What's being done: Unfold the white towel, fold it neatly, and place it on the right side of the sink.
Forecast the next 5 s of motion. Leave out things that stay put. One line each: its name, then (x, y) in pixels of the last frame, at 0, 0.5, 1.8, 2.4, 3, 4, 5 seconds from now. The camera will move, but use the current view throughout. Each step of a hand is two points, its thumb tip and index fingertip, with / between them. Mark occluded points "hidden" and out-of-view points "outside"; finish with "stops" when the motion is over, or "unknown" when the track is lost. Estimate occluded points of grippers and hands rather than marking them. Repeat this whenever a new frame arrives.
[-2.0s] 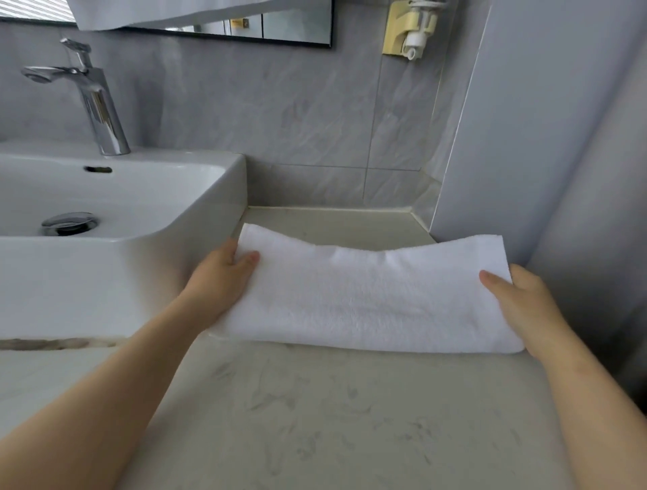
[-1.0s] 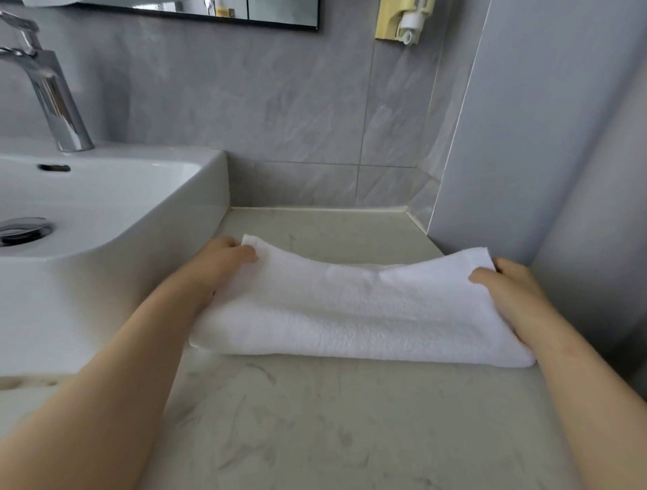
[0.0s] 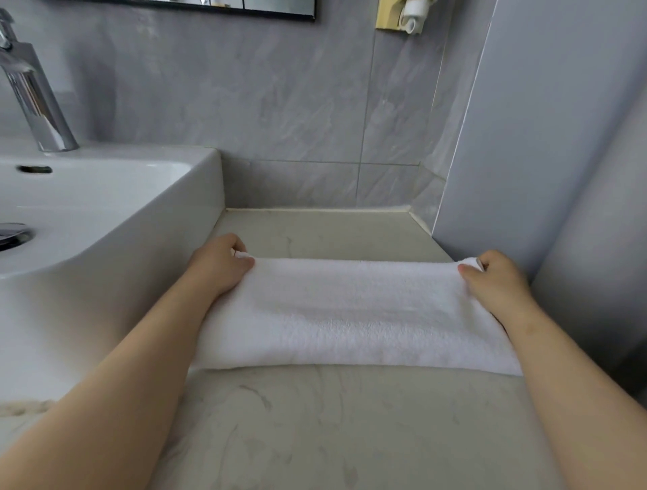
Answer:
white towel: (359, 313) (356, 316) (350, 317) (350, 321) (354, 320) (325, 231) (320, 225)
left hand: (248, 253)/(244, 252) (245, 259)/(236, 265) (319, 316)/(313, 293) (246, 324)/(224, 312) (242, 299)/(218, 266) (238, 224)/(218, 207) (269, 241)/(269, 224)
right hand: (465, 265)/(471, 272) (453, 270)/(470, 276) (357, 316)/(350, 301) (463, 314)/(490, 314) (464, 304)/(484, 323) (397, 210)/(408, 221) (373, 236)/(384, 214)

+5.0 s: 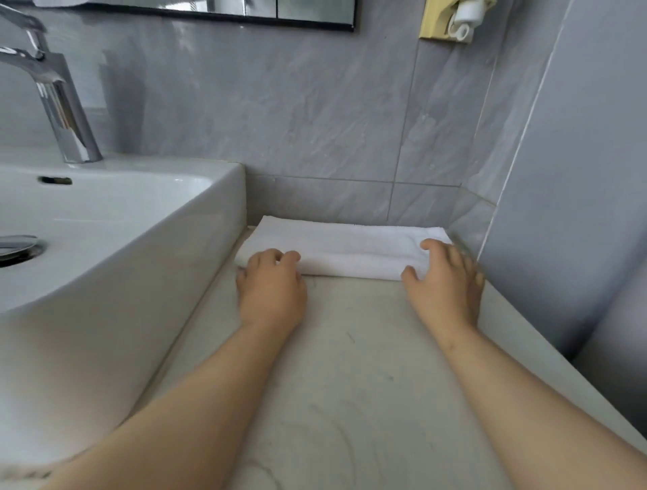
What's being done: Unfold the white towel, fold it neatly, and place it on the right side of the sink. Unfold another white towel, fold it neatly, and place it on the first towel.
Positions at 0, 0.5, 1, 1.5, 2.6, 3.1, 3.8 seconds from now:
left hand: (291, 267)/(292, 247) (277, 393)/(284, 349) (264, 436)/(264, 388) outside unknown
right hand: (411, 266)/(424, 241) (362, 396)/(369, 350) (325, 438)/(330, 408) outside unknown

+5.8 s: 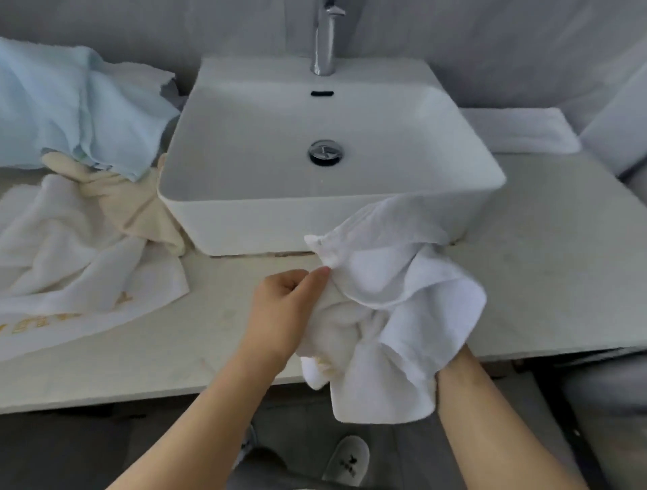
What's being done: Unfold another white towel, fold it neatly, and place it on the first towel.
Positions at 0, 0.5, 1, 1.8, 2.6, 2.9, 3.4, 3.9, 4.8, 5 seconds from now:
white towel with gold hotel logo: (389, 308) (508, 319) (535, 302) (556, 259) (538, 254) (532, 255) (545, 257) (529, 263) (517, 260) (524, 260)
left hand: (331, 264)/(312, 306) (476, 256)/(488, 274) (528, 233)/(541, 250) (549, 231)/(541, 235) (571, 234)/(555, 205) (572, 243)/(548, 243) (534, 243)/(523, 253) (556, 248)/(518, 216) (527, 219)/(507, 197) (523, 198)/(493, 200)

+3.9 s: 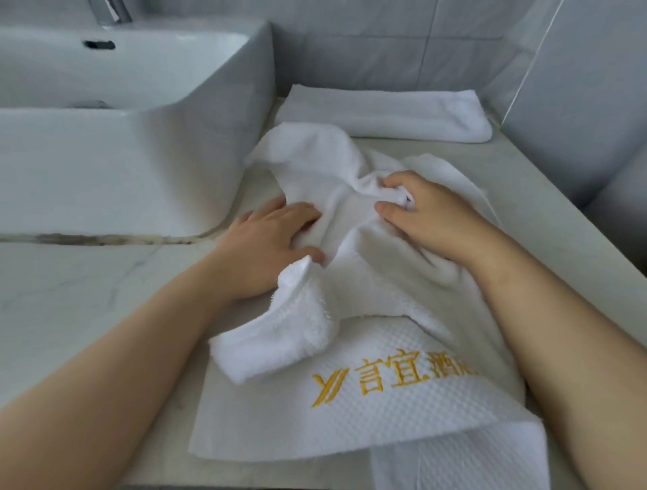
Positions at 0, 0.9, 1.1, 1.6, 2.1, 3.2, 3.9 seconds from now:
white towel with gold hotel logo: (374, 293) (381, 292) (387, 293) (379, 289) (376, 292) (388, 305) (377, 338)
left hand: (331, 253)/(329, 209) (346, 215)/(338, 186) (326, 176)/(315, 189) (333, 195)/(331, 171) (351, 186)/(369, 157) (354, 302)/(357, 254) (348, 321)/(341, 264)
right hand: (376, 199)/(379, 180) (401, 190)/(411, 180) (435, 179)/(435, 201) (419, 184)/(427, 169) (417, 179)/(428, 154) (416, 287)/(424, 241) (401, 367)/(398, 288)

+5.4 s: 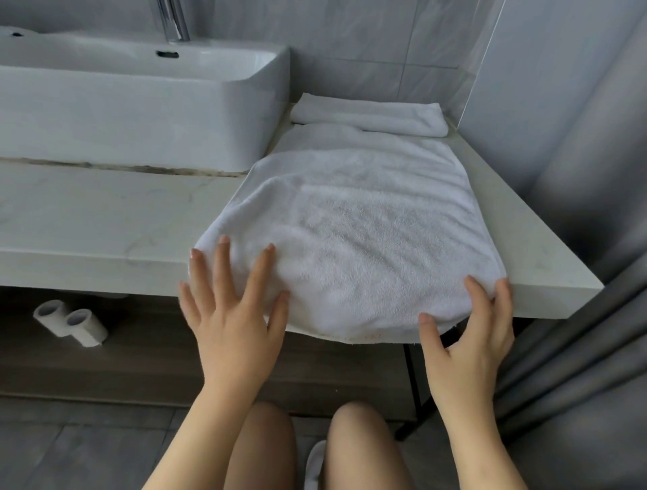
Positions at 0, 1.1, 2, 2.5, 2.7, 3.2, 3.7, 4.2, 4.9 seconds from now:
white towel with gold hotel logo: (359, 232) (363, 259) (377, 189) (373, 175) (370, 173) (375, 168) (370, 179) (367, 212) (368, 200)
left hand: (282, 290)/(264, 248) (237, 257)/(233, 259) (271, 120)/(270, 123) (285, 123)/(304, 134) (292, 114)/(309, 138) (297, 120)/(292, 106) (334, 169)/(332, 146) (329, 153)/(331, 146) (330, 169)/(332, 154)
right hand: (425, 313)/(464, 280) (472, 296)/(465, 308) (493, 141)/(493, 153) (487, 124)/(450, 139) (491, 119)/(443, 136) (491, 119)/(473, 108) (409, 177)/(405, 173) (411, 164)/(405, 158) (405, 169)/(403, 160)

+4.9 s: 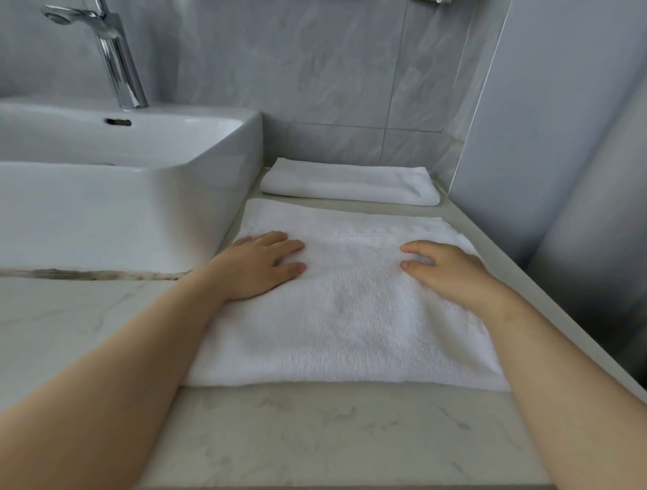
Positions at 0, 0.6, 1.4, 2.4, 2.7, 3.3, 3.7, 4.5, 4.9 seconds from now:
left hand: (304, 262)/(307, 238) (294, 240)/(272, 216) (282, 219)/(272, 232) (276, 178)/(276, 187) (272, 186)/(273, 188) (268, 171)/(263, 177) (253, 178)/(247, 161) (270, 201)/(261, 196) (276, 211)/(277, 209)
right hand: (398, 259)/(394, 244) (448, 237)/(457, 241) (435, 243)/(436, 238) (444, 200)/(460, 208) (437, 206)/(462, 215) (470, 198)/(483, 196) (474, 196)/(478, 193) (467, 216)/(470, 222) (468, 219)/(472, 225)

